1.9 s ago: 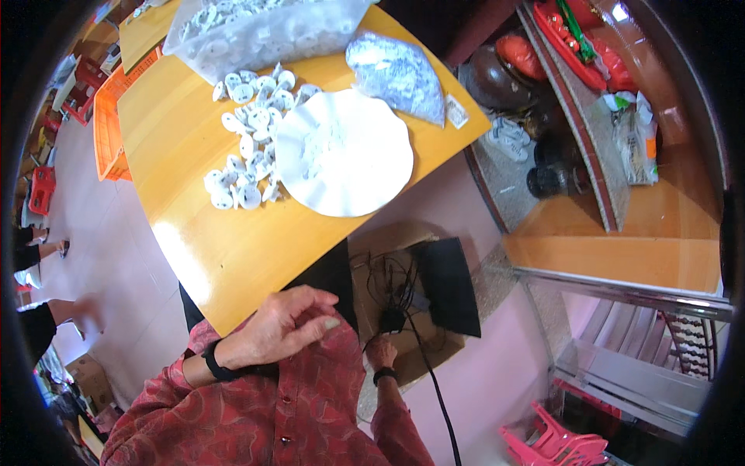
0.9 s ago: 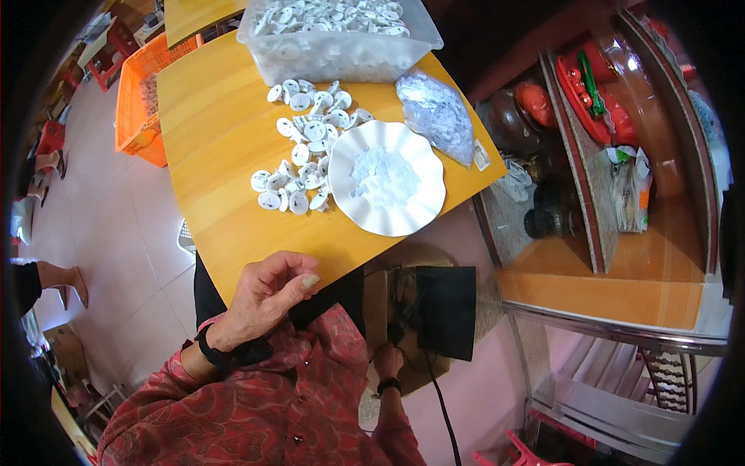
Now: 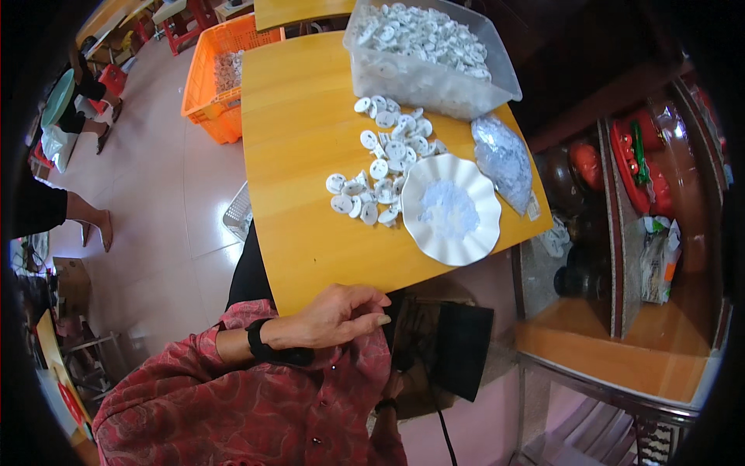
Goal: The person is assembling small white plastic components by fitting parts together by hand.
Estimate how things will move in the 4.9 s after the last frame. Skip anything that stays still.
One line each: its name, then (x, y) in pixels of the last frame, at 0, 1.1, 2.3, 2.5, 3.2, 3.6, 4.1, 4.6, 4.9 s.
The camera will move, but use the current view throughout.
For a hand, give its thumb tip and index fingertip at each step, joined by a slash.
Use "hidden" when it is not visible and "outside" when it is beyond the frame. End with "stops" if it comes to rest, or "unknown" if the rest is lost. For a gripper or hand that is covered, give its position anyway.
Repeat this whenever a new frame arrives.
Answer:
left hand: (382, 319)/(383, 305) (377, 289)/(380, 276) (388, 355)/(396, 336) (389, 360)/(396, 341) (383, 353)/(390, 336) (385, 357)/(391, 340) (386, 354)/(391, 339) (388, 357)/(393, 341) (389, 361)/(393, 345)
right hand: (382, 371)/(387, 372) (410, 371)/(412, 374) (370, 388)/(374, 386) (370, 387)/(374, 384) (365, 393)/(372, 390) (363, 398)/(366, 398) (353, 401)/(361, 395) (361, 411)/(367, 403) (359, 413)/(364, 407)

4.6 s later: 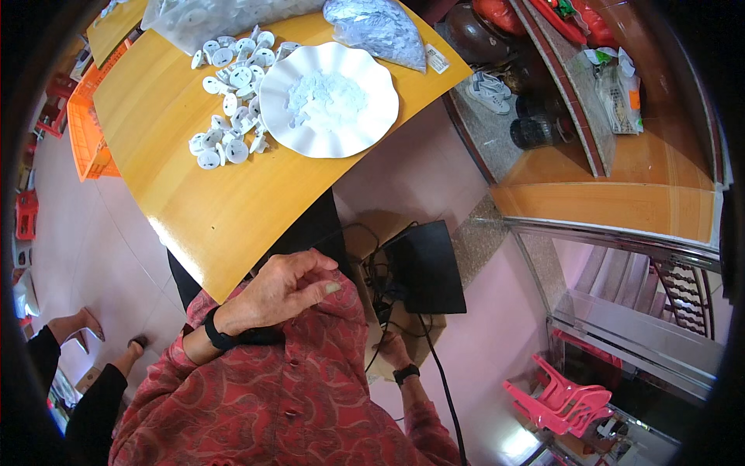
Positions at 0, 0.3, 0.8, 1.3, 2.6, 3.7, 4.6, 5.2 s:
left hand: (333, 289)/(333, 269) (336, 293)/(337, 273) (331, 289)/(331, 270) (336, 284)/(337, 265) (389, 250)/(370, 243) (367, 256)/(372, 254) (357, 260)/(361, 260) (379, 266)/(381, 264)
right hand: (375, 344)/(377, 333) (374, 347)/(376, 338) (371, 340)/(376, 335) (370, 337)/(378, 332) (368, 318)/(372, 313) (366, 320)/(369, 317) (380, 291)/(386, 273) (384, 307)/(387, 301)

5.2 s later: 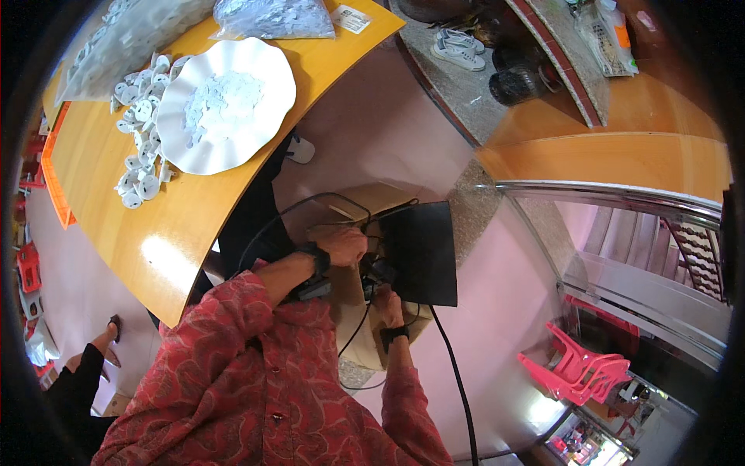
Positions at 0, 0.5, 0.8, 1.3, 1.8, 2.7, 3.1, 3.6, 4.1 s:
left hand: (352, 259)/(355, 257) (344, 267)/(346, 264) (354, 276)/(350, 272) (362, 226)/(364, 216) (256, 300)/(261, 276) (156, 272)/(163, 255) (146, 277)/(151, 260) (146, 264)/(156, 253) (159, 265)/(163, 253)
right hand: (372, 297)/(376, 290) (351, 327)/(352, 319) (354, 325)/(355, 318) (352, 335)/(359, 331) (362, 326)/(374, 309) (331, 287)/(334, 266) (343, 295)/(349, 275) (361, 285)/(370, 268) (349, 272)/(358, 255)

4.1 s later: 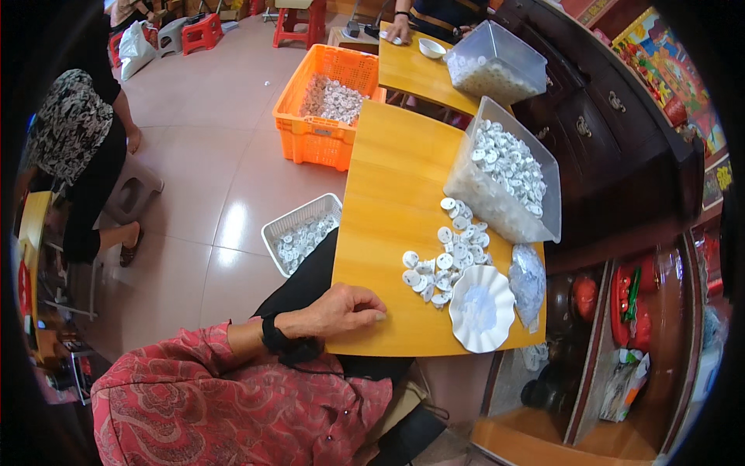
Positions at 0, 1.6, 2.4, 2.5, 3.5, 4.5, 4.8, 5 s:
round white plastic disc: (411, 277) (417, 280) (398, 315) (399, 315) (409, 317) stops
tiny white plastic insert: hidden hidden hidden hidden hidden (467, 318) (464, 316) (452, 318)
left hand: (379, 318)/(381, 313) (403, 286)/(412, 276) (397, 312)/(388, 311) (398, 312)/(390, 312) (403, 319)/(413, 311) (403, 321)/(414, 311) (404, 319)/(415, 309) (405, 318)/(418, 305)
right hand: (373, 412)/(385, 409) (416, 433)/(415, 427) (443, 318)/(459, 306) (444, 319)/(458, 307) (472, 318)/(472, 313) (472, 321)/(474, 313) (467, 322)/(469, 316) (454, 322)/(456, 315)

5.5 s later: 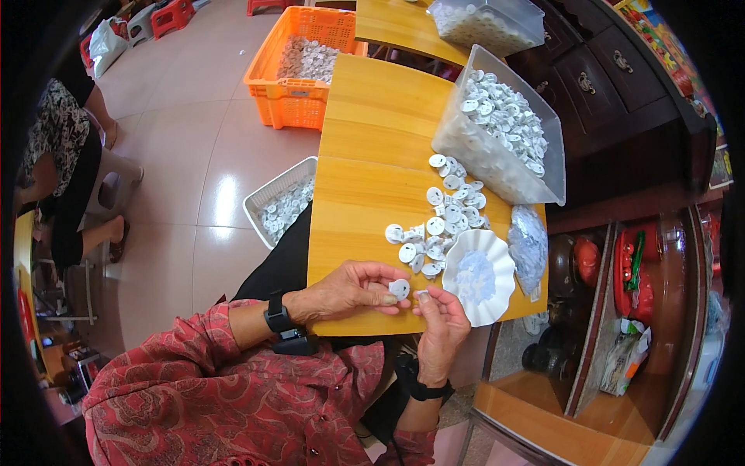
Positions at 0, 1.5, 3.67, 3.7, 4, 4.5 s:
tiny white plastic insert: (420, 292) (404, 295) (404, 305) (402, 304) (398, 302) (406, 301)
left hand: (390, 295)/(408, 278) (389, 297)/(407, 283) (387, 305)/(404, 293) (386, 306)/(403, 294) (384, 303)/(401, 293) (381, 299)/(399, 287)
right hand: (424, 295)/(429, 288) (407, 300)/(411, 297) (410, 314)/(415, 304) (406, 308)/(411, 297) (404, 307)/(404, 295) (410, 304)/(414, 300)

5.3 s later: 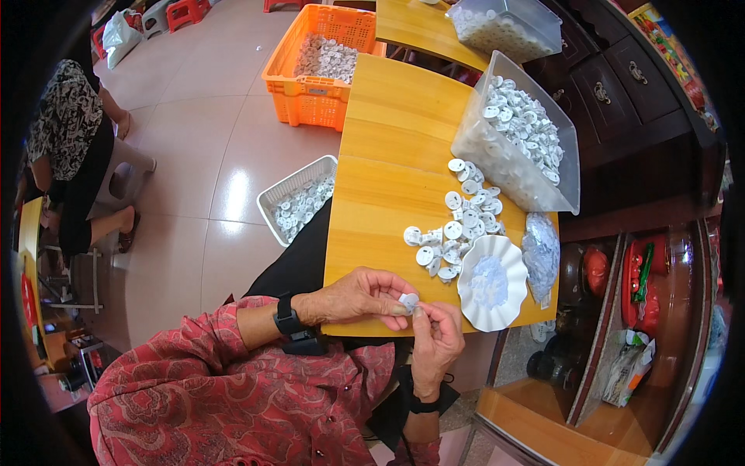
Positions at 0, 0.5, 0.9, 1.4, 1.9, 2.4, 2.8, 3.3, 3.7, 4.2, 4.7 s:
round white plastic disc: (409, 302) (407, 300) (406, 300) (405, 300) (405, 299) (404, 298) (404, 299) (403, 299) (402, 296) (394, 265) (412, 263)
right hand: (418, 311)/(422, 306) (415, 311)/(421, 307) (415, 310)/(421, 308) (411, 312)/(419, 307) (409, 311)/(418, 302) (413, 308)/(418, 303) (412, 309)/(418, 302) (413, 307)/(417, 303) (414, 307)/(418, 303) (425, 299)/(427, 292) (466, 390)/(465, 386)

